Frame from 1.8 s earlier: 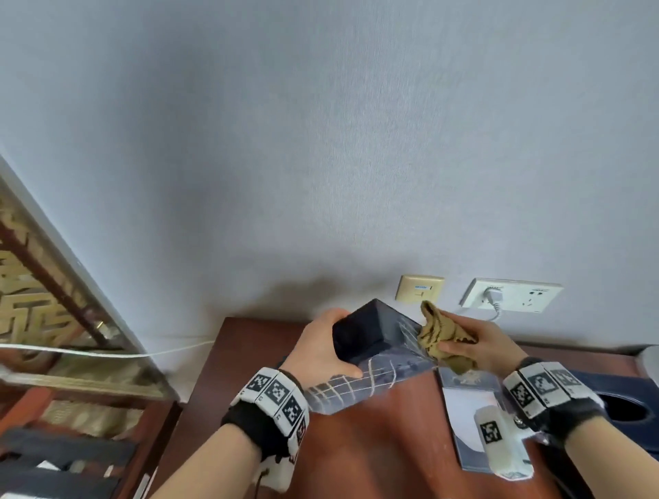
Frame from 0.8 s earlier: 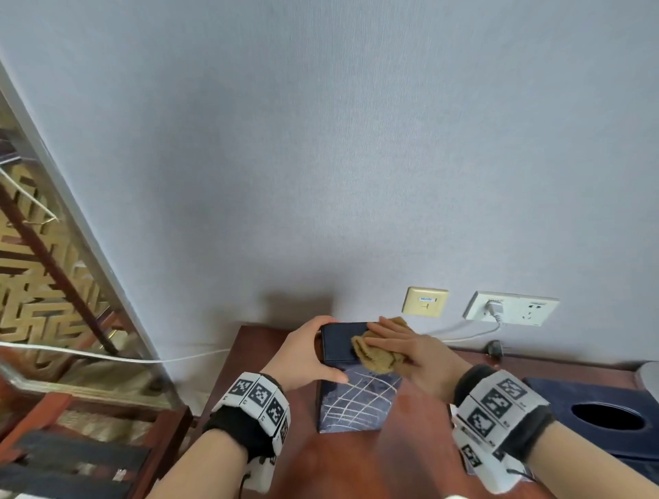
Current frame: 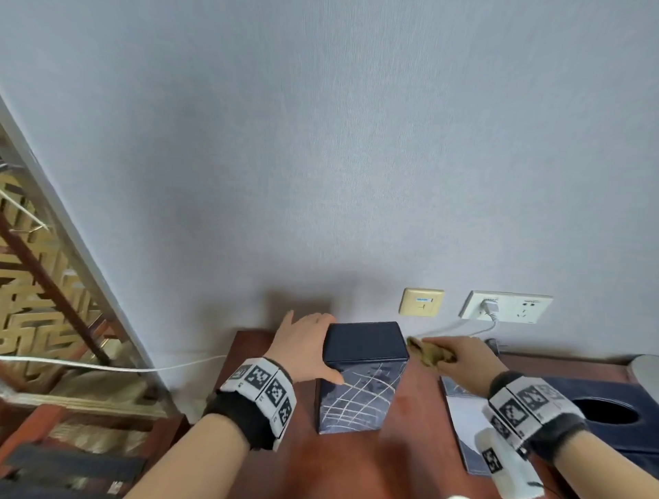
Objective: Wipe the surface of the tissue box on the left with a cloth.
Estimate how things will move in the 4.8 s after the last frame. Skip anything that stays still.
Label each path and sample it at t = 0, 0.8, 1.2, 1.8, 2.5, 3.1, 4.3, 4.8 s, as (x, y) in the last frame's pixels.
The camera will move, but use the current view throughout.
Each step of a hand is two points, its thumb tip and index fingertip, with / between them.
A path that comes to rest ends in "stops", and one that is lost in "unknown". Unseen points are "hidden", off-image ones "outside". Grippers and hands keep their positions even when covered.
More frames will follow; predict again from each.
dark blue tissue box: (360, 374) (360, 368) (338, 385) (342, 390) (356, 391) (352, 393) (341, 389) (340, 385)
mustard yellow cloth: (430, 352) (442, 394) (409, 376) (298, 371) (324, 375) (304, 370) (377, 358) (392, 365)
left hand: (346, 379)/(337, 325) (345, 361)/(338, 311) (289, 414)/(281, 366) (270, 419)/(272, 363) (333, 378)/(328, 352) (298, 376)/(308, 349) (376, 367)/(385, 342) (398, 372)/(396, 339)
right hand: (438, 364)/(415, 343) (447, 401)/(426, 377) (410, 378)/(397, 360) (307, 375)/(289, 348) (404, 407)/(385, 353) (403, 402)/(384, 355) (397, 400)/(391, 339) (405, 402)/(390, 339)

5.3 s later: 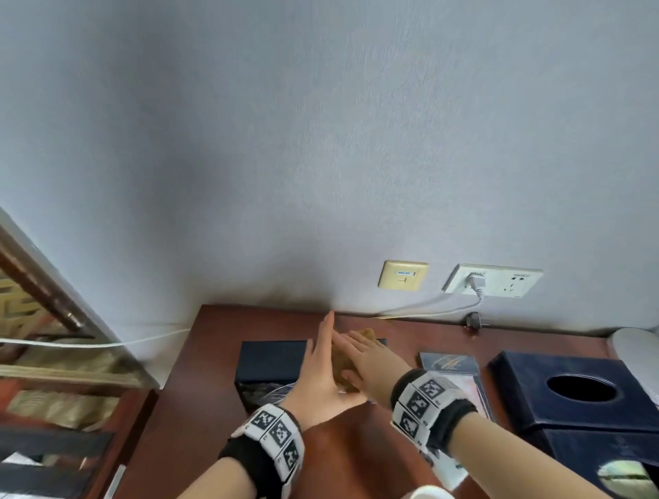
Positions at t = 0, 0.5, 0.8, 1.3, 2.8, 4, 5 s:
dark blue tissue box: (307, 370) (313, 372) (306, 368) (290, 369) (340, 350) (350, 352) (339, 369)
mustard yellow cloth: (348, 360) (381, 356) (375, 350) (413, 350) (346, 309) (449, 324) (415, 350)
left hand: (376, 394)/(338, 311) (277, 393)/(274, 346) (303, 407)/(291, 346) (352, 381)/(350, 336) (322, 346)/(301, 269) (334, 347)/(341, 274) (299, 342)/(293, 321)
right hand: (342, 367)/(328, 326) (383, 353)/(384, 330) (364, 369)/(368, 332) (405, 349)/(403, 340) (344, 321)/(326, 300) (458, 333)/(442, 325) (418, 354)/(408, 342)

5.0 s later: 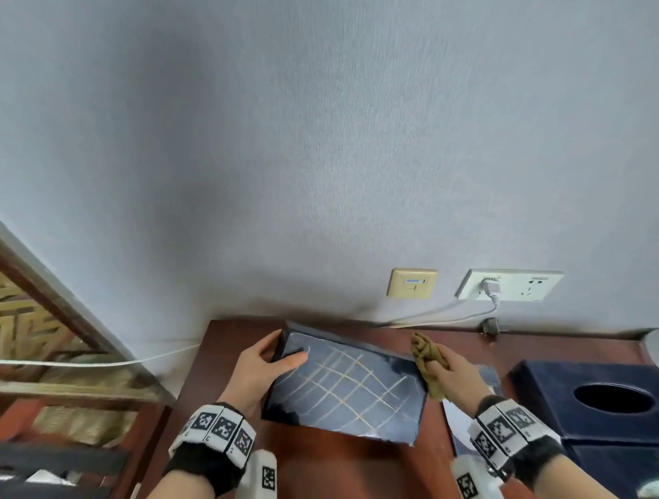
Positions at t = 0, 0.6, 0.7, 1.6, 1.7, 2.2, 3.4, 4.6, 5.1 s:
dark blue tissue box: (348, 386) (333, 394) (334, 393) (339, 394) (339, 395) (335, 394) (331, 394) (327, 393) (333, 394)
mustard yellow cloth: (427, 362) (385, 356) (383, 357) (309, 370) (308, 374) (292, 398) (347, 428) (339, 402) (387, 379)
left hand: (305, 359)/(298, 337) (277, 355)/(279, 374) (275, 351)/(277, 368) (311, 387)/(314, 377) (304, 399)/(311, 389) (275, 417)/(294, 399) (347, 445)/(371, 440) (357, 417)/(320, 366) (310, 435)/(313, 362)
right hand: (431, 367)/(420, 354) (389, 356)/(380, 341) (385, 356)/(379, 348) (396, 431)/(374, 351) (394, 429)/(372, 349) (392, 430)/(370, 347) (392, 429)/(372, 335) (329, 385)/(321, 366) (393, 378)/(371, 356)

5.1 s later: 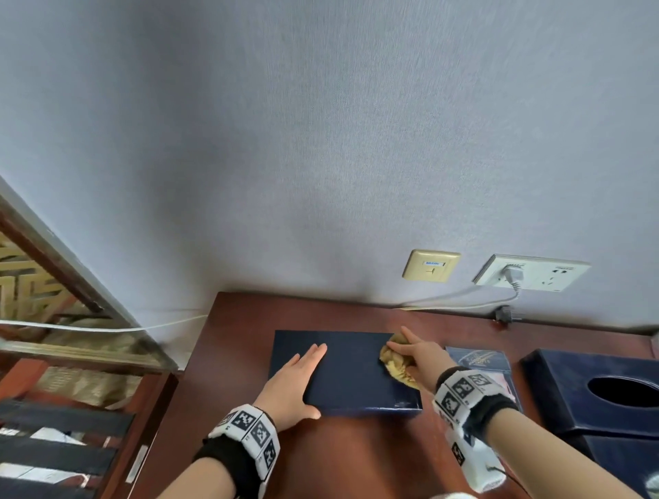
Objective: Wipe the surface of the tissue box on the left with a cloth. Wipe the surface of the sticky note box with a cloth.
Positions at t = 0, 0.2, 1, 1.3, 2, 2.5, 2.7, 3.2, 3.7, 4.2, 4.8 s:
dark blue tissue box: (345, 372) (345, 373) (343, 373) (337, 369) (338, 341) (340, 337) (345, 352) (351, 352) (353, 355) (341, 351) (341, 351)
mustard yellow cloth: (399, 361) (426, 368) (433, 396) (417, 391) (414, 333) (416, 327) (423, 329) (414, 343) (417, 351) (524, 431) (526, 420)
left hand: (320, 411)/(326, 340) (320, 411)/(326, 340) (296, 406)/(270, 333) (275, 406)/(268, 343) (283, 354)/(265, 297) (282, 331)/(273, 306) (282, 327)/(269, 305) (313, 374)/(282, 306) (323, 368)/(286, 307) (394, 419)/(375, 352) (442, 408)/(441, 377)
right hand: (407, 361)/(384, 337) (430, 359)/(407, 339) (434, 396)/(418, 364) (399, 408)/(405, 370) (396, 367)/(407, 306) (396, 334)/(403, 303) (400, 329)/(407, 317) (400, 352)/(410, 315) (409, 365)/(409, 323) (518, 452)/(504, 393) (532, 443)/(513, 404)

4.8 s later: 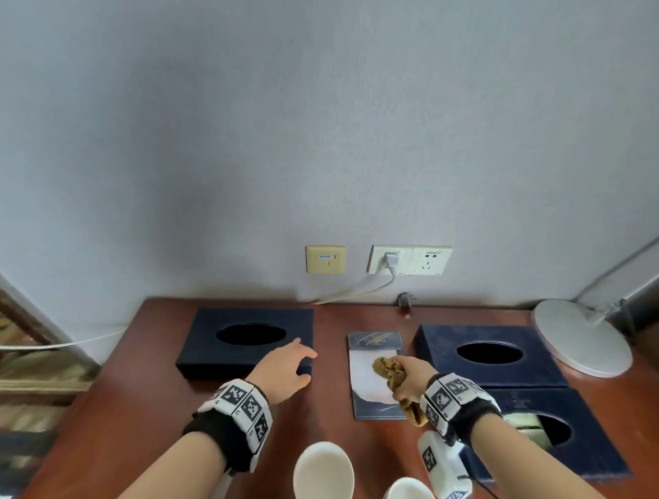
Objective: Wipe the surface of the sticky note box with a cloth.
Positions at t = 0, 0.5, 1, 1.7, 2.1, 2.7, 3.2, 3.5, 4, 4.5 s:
mustard yellow cloth: (394, 380) (389, 367) (368, 322) (337, 336) (331, 327) (375, 348) (380, 356) (397, 356) (362, 364) (361, 374)
dark blue sticky note holder with white paper: (375, 374) (375, 374) (340, 369) stops
left hand: (312, 371)/(318, 348) (350, 368)/(353, 362) (326, 381)/(331, 359) (326, 381)/(329, 362) (317, 376)/(330, 359) (318, 373)/(334, 358) (316, 393)/(335, 360) (324, 377)/(332, 361) (324, 376)/(328, 364) (324, 397)/(331, 361)
right hand: (395, 397)/(388, 368) (391, 380)/(384, 369) (373, 336)/(368, 314) (348, 343)/(328, 332) (343, 325)/(325, 312) (375, 338)/(373, 338) (384, 348)/(383, 348) (399, 347)/(394, 343) (366, 356)/(365, 358) (366, 366)/(365, 369)

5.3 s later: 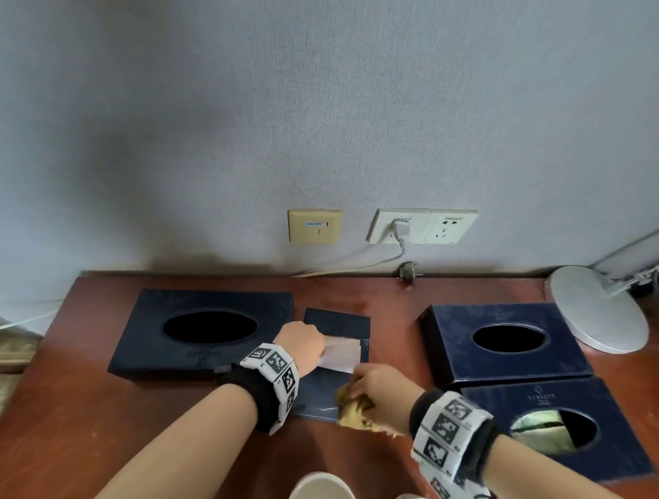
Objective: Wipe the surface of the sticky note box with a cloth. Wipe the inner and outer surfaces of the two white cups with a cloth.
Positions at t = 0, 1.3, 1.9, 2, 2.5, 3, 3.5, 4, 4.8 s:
mustard yellow cloth: (355, 409) (390, 406) (376, 350) (376, 354) (395, 353) (370, 461) (431, 385) (378, 321) (336, 408)
dark blue sticky note holder with white paper: (334, 364) (335, 368) (337, 355) (338, 353) (352, 391) outside stops
white cup with handle: (322, 489) (322, 489) (322, 489) (322, 489) (322, 489) (315, 483) (330, 336) (331, 276) (340, 333)
left hand: (314, 344)/(308, 347) (313, 371)/(309, 354) (332, 402)/(334, 352) (332, 399)/(334, 350) (317, 393)/(340, 375) outside/(317, 464) (357, 441)/(329, 363) (379, 384)/(333, 237) (355, 444)/(359, 337)
right hand: (368, 397)/(342, 393) (396, 392)/(394, 402) (387, 348)/(377, 339) (386, 358)/(375, 337) (410, 360)/(392, 339) (381, 466)/(358, 429) (421, 382)/(412, 342) (439, 355)/(412, 312) (344, 404)/(310, 392)

